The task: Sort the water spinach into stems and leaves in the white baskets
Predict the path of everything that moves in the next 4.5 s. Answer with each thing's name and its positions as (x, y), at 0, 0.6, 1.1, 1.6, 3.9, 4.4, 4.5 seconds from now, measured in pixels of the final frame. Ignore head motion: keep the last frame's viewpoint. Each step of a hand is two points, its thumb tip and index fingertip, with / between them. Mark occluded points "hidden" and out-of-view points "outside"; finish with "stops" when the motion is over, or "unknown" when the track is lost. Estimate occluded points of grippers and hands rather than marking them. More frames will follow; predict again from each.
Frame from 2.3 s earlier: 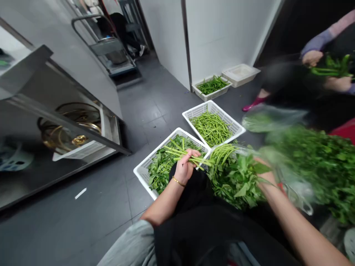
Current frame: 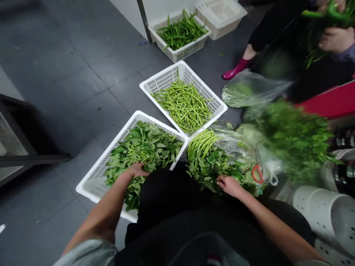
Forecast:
bunch of leafy water spinach: (202, 151) (199, 148) (204, 148) (203, 150) (240, 222) (247, 238) (244, 238)
right hand: (218, 182)/(216, 182) (191, 150)/(193, 147) (201, 153)/(201, 150) (202, 151)/(202, 150) (275, 230)/(266, 223) (294, 241)/(282, 223) (352, 243)/(322, 231)

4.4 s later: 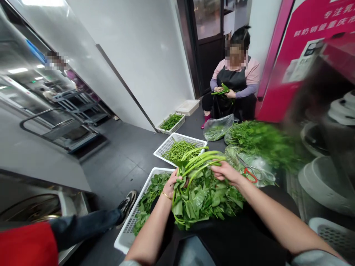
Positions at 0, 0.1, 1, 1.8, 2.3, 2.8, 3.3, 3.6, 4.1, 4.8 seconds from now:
bunch of leafy water spinach: (197, 181) (197, 182) (198, 181) (203, 181) (196, 183) (201, 184) (207, 182) (206, 185) (197, 179) (195, 177)
left hand: (183, 179)/(187, 167) (180, 180)/(184, 175) (186, 183)/(189, 178) (203, 184)/(197, 173) (196, 185)/(191, 171) (201, 191)/(196, 176) (205, 194)/(198, 171) (205, 199)/(206, 174) (202, 194)/(210, 190) (185, 168)/(186, 165)
right hand: (210, 169)/(211, 168) (229, 158)/(232, 164) (228, 161)/(230, 167) (206, 170)/(212, 174) (245, 151)/(249, 160) (223, 148)/(224, 151) (220, 157)/(220, 157) (212, 175)/(209, 173) (217, 179)/(214, 176) (224, 165)/(224, 166)

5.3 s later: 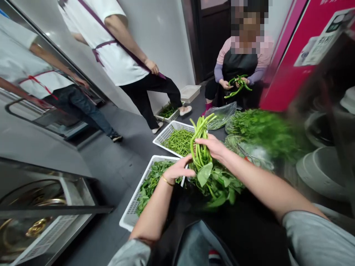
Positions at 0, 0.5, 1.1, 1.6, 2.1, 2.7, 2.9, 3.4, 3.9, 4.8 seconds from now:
bunch of leafy water spinach: (206, 164) (206, 168) (203, 170) (205, 169) (200, 175) (201, 173) (206, 176) (200, 176) (203, 176) (200, 179)
left hand: (196, 175)/(200, 157) (192, 149)/(191, 149) (185, 158)/(183, 156) (185, 156)/(183, 156) (189, 164)/(190, 160) (175, 160)/(176, 162) (178, 164)/(178, 165) (181, 164)/(181, 163) (186, 166)/(184, 168) (187, 165)/(184, 167)
right hand: (194, 141)/(195, 139) (210, 172)/(203, 153) (226, 161)/(221, 159) (234, 163)/(228, 162) (219, 159)/(222, 159) (249, 147)/(245, 144) (217, 145)/(211, 144) (220, 166)/(219, 168) (231, 143)/(228, 149) (209, 166)/(210, 163)

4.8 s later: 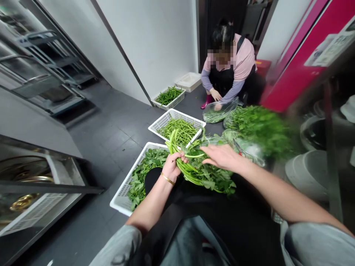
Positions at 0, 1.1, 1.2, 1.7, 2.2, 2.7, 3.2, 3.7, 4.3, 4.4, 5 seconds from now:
bunch of leafy water spinach: (195, 170) (187, 172) (186, 173) (184, 171) (181, 163) (185, 168) (186, 158) (179, 157) (182, 160) (185, 160) (171, 145)
left hand: (183, 155)/(180, 157) (171, 158)/(169, 161) (174, 159)/(172, 160) (161, 157)/(159, 157) (153, 156)/(146, 163) (163, 159)/(161, 159) (173, 152)/(170, 149) (165, 159)/(160, 157) (162, 163)/(157, 162) (166, 159)/(162, 158) (174, 159)/(170, 156)
right hand: (206, 159)/(207, 155) (194, 173)/(194, 166) (193, 172)/(194, 170) (237, 138)/(235, 135) (220, 162)/(213, 159) (213, 173)/(216, 176) (223, 175)/(223, 174) (256, 150)/(250, 140) (228, 156)/(224, 148) (225, 161)/(224, 159) unknown

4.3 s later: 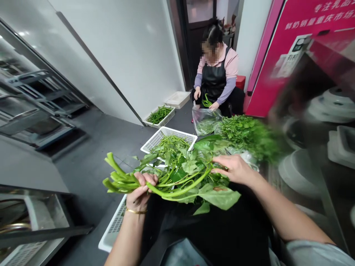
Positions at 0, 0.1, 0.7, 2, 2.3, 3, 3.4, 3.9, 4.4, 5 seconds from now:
bunch of leafy water spinach: (169, 180) (174, 179) (159, 165) (159, 170) (158, 172) (165, 178) (160, 179) (178, 181) (177, 187) (173, 184)
left hand: (148, 187)/(144, 186) (153, 181)/(150, 180) (164, 179)/(159, 177) (149, 174)/(144, 173) (149, 177)/(144, 175) (158, 186)/(154, 182) (158, 194)/(151, 190) (170, 177)/(165, 173) (161, 177)/(159, 176) (147, 177)/(145, 177)
right hand: (214, 169)/(210, 161) (212, 174)/(212, 172) unknown

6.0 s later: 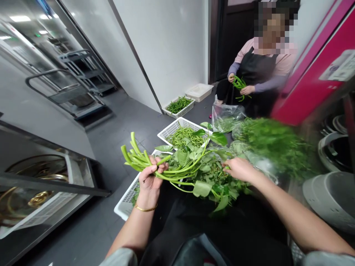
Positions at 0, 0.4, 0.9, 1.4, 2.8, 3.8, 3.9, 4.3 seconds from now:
bunch of leafy water spinach: (179, 171) (183, 174) (195, 176) (187, 172) (193, 176) (191, 176) (188, 172) (149, 190)
left hand: (158, 166)/(154, 166) (161, 167)/(158, 166) (183, 165)/(181, 163) (172, 164)/(169, 161) (180, 163)/(179, 163) (184, 165)/(183, 165) (179, 163)/(178, 164) (148, 201)/(150, 197)
right hand: (225, 169)/(224, 168) (210, 167)/(210, 169) (242, 154)/(241, 155) (232, 163)/(237, 160) (224, 170)/(222, 175) (205, 163)/(205, 168) (216, 152)/(214, 158) (176, 128)/(177, 130)

